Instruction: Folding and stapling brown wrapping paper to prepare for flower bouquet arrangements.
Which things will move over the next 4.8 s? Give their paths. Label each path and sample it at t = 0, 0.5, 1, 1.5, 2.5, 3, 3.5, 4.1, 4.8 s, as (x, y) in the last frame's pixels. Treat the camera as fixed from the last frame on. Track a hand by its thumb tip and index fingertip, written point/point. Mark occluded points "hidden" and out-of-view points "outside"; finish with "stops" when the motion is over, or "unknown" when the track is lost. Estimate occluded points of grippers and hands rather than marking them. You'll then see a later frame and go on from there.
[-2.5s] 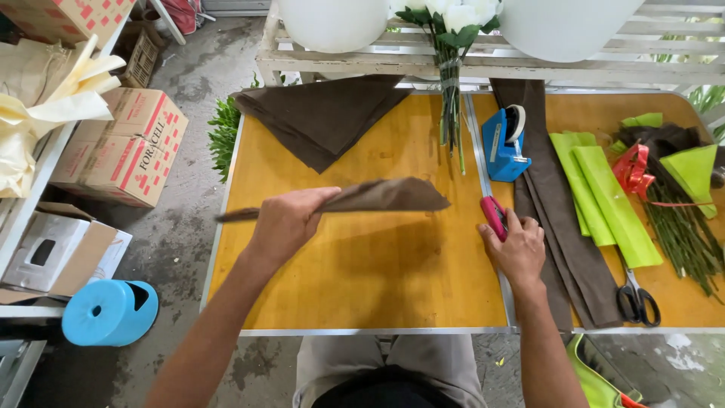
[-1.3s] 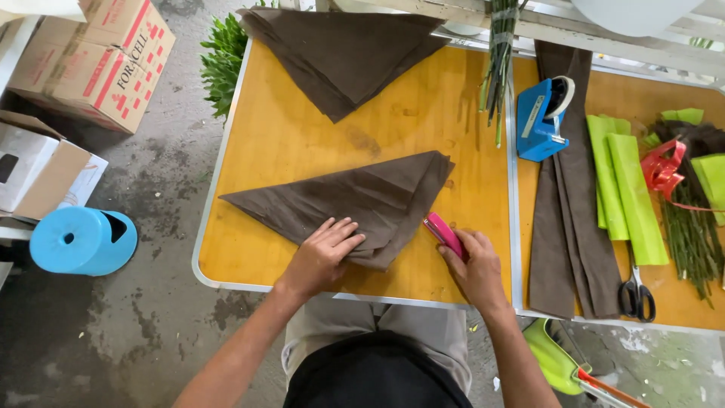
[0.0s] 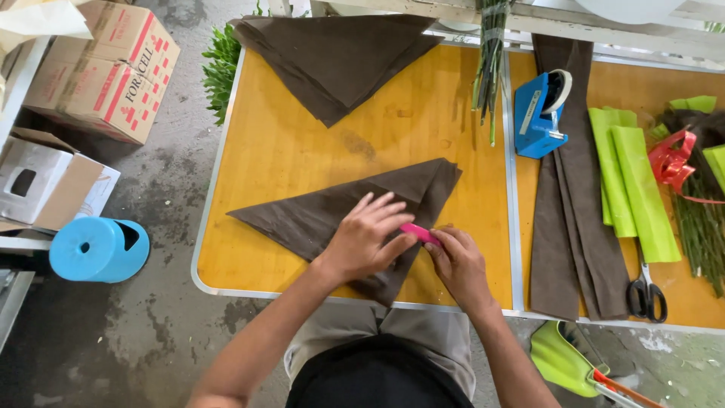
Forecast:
brown paper folded triangle: (362, 221) (364, 226) (361, 217) (356, 218) (363, 211) (379, 212) (393, 184) (415, 179) (356, 37)
pink stapler: (421, 235) (411, 231) (415, 232) (413, 233) (473, 224) (527, 222) stops
left hand: (414, 243)/(415, 220) (421, 176)/(418, 160) (430, 173)/(425, 153) (429, 178)/(422, 158) (322, 182)/(296, 157) (306, 198)/(313, 176) (379, 197)/(378, 192) (328, 86)/(323, 63) (319, 113)/(321, 97)
right hand: (425, 245)/(429, 232) (422, 244)/(425, 231) (425, 238)/(427, 228) (420, 237)/(423, 226) (482, 239)/(489, 229) (343, 289)/(380, 223) (400, 238)/(409, 233) (450, 193)/(448, 179) outside

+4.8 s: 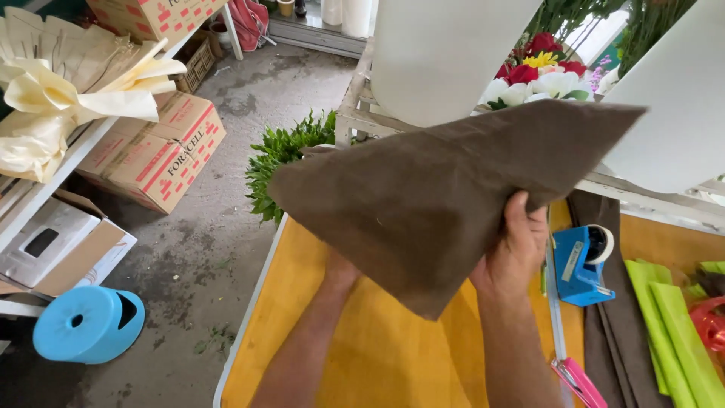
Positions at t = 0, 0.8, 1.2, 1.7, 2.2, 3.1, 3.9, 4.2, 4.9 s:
brown paper folded triangle: (436, 198) (392, 193) (393, 190) (385, 191) stops
brown wrapping paper sheet: (621, 323) (621, 323) (621, 323) (621, 323) (621, 323) (666, 334) outside outside (420, 368)
left hand: (375, 242)/(378, 226) (385, 234)/(375, 226) (385, 220)/(364, 196) (410, 245)/(394, 216) (410, 247)/(396, 218) (421, 252)/(395, 215) outside/(621, 393) outside (403, 263)/(397, 278)
right hand: (525, 189)/(518, 177) (435, 187)/(458, 191) (438, 217)/(465, 205) (454, 185)/(482, 185) (437, 217)/(466, 203) (692, 370)/(691, 367) outside outside outside/(443, 393)

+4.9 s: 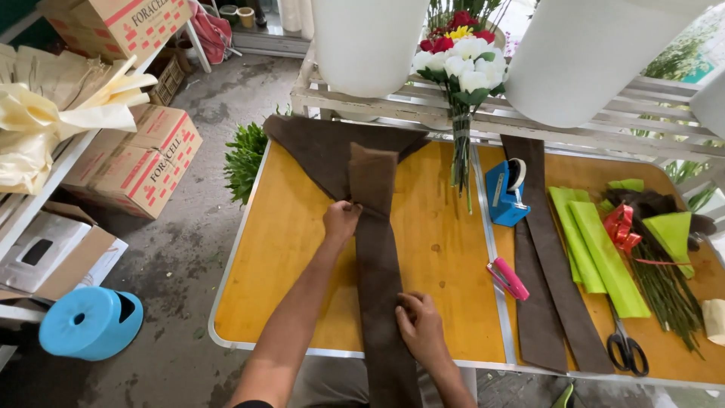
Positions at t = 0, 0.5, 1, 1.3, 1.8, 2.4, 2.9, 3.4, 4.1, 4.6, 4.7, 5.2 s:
brown wrapping paper sheet: (379, 283) (377, 266) (386, 281) (386, 289) (391, 276) (384, 288) (386, 282) (373, 292) (372, 264) (388, 261) (391, 263) (368, 282)
left hand: (359, 205)/(356, 218) (368, 259)/(368, 263) (387, 260)/(386, 273) (385, 261)/(386, 269) (379, 265)/(380, 272) (364, 250)/(348, 242) (352, 250)/(365, 204) (357, 256)/(356, 235) (388, 180)/(376, 158) (355, 257)/(351, 259) (347, 248)/(346, 254) (282, 271)/(285, 265)
right hand: (399, 308)/(398, 297) (366, 280)/(380, 268) (394, 270)/(391, 277) (395, 269)/(389, 273) (407, 248)/(403, 262) (402, 240)/(401, 236) (422, 250)/(417, 224) (368, 280)/(383, 258) (396, 259)/(394, 259) (440, 266)/(441, 270) (447, 267)/(444, 271) (461, 280)/(449, 266)

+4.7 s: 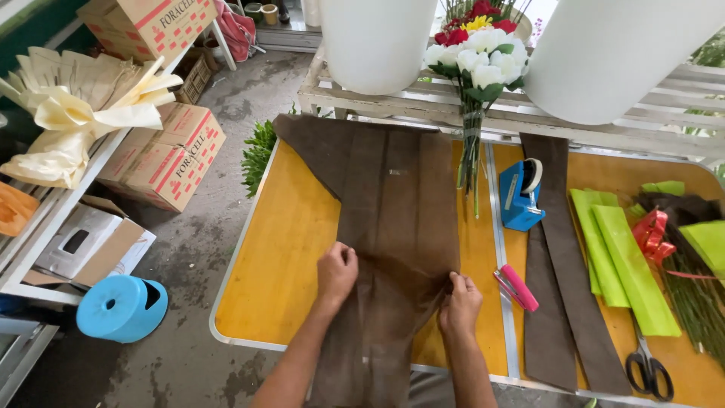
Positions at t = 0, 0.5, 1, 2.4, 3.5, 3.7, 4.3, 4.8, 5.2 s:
brown wrapping paper sheet: (394, 266) (369, 286) (363, 300) (397, 267) (380, 280) (379, 280) (389, 283) stops
left hand: (351, 250)/(350, 256) (285, 272)/(288, 266) (245, 354)/(296, 330) (314, 246)/(322, 252) (306, 304)/(289, 291) (311, 266)/(298, 248) (314, 275)/(316, 263) (384, 293)/(375, 269) (396, 309)/(388, 272)
right hand: (454, 272)/(451, 277) (465, 289)/(454, 273) (451, 356)/(432, 348) (493, 281)/(470, 292) (475, 329)/(486, 305) (466, 298)/(469, 285) (466, 324)/(465, 318) (467, 323)/(468, 316) (470, 320)/(469, 315)

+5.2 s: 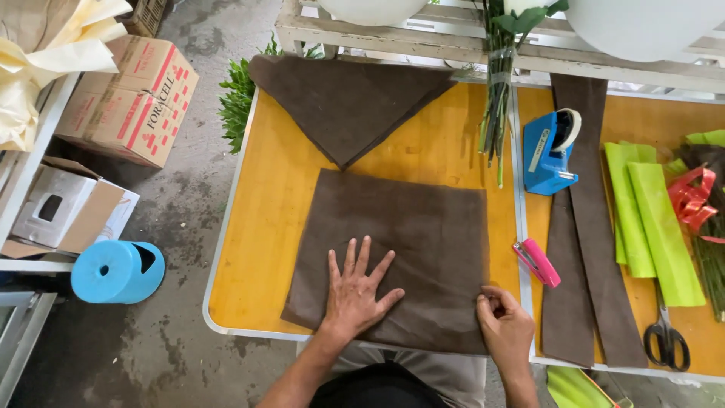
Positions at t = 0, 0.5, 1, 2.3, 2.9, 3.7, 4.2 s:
brown wrapping paper sheet: (393, 261) (397, 248) (397, 251) (392, 249) (392, 249) (385, 276) (386, 288)
left hand: (403, 291)/(394, 251) (394, 278)/(397, 242) (336, 272)/(322, 236) (343, 207)/(329, 182) (410, 291)/(392, 251) (285, 357)/(299, 340) (286, 349)/(299, 349)
right hand: (483, 299)/(482, 292) (376, 285)/(377, 257) (436, 289)/(441, 260) (435, 214)/(444, 196) (390, 284)/(395, 253) (438, 368)/(436, 328) (472, 361)/(452, 342)

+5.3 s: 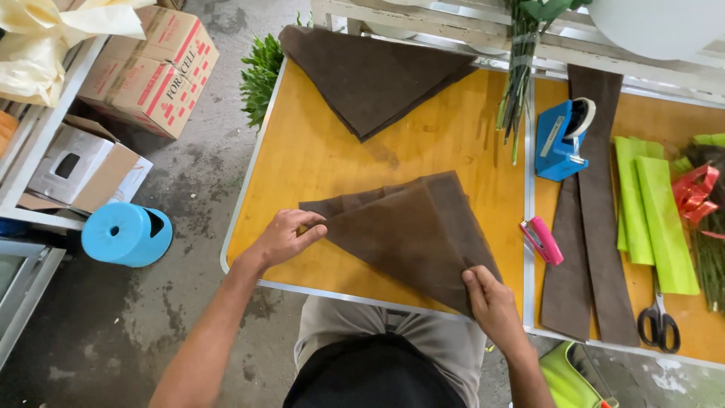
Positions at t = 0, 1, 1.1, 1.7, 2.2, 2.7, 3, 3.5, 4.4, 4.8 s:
brown wrapping paper sheet: (408, 238) (415, 235) (416, 236) (418, 237) (423, 240) (416, 236) (416, 234) (425, 231) (427, 222) (424, 219)
left hand: (326, 229)/(325, 228) (330, 209)/(321, 203) (335, 210)/(328, 189) (426, 259)/(419, 219) (421, 252)/(411, 212) (332, 200)/(329, 187) (399, 234)/(407, 209) (430, 255)/(425, 215) (408, 232)/(395, 193) (411, 236)/(392, 190)
right hand: (467, 276)/(473, 290) (476, 261)/(492, 284) (474, 261)/(484, 283) (482, 261)/(497, 283) (475, 261)/(480, 279) (472, 260)/(475, 275) (474, 259)/(472, 269) (494, 289)/(500, 270) (510, 279)/(511, 277) (511, 286)/(516, 278)

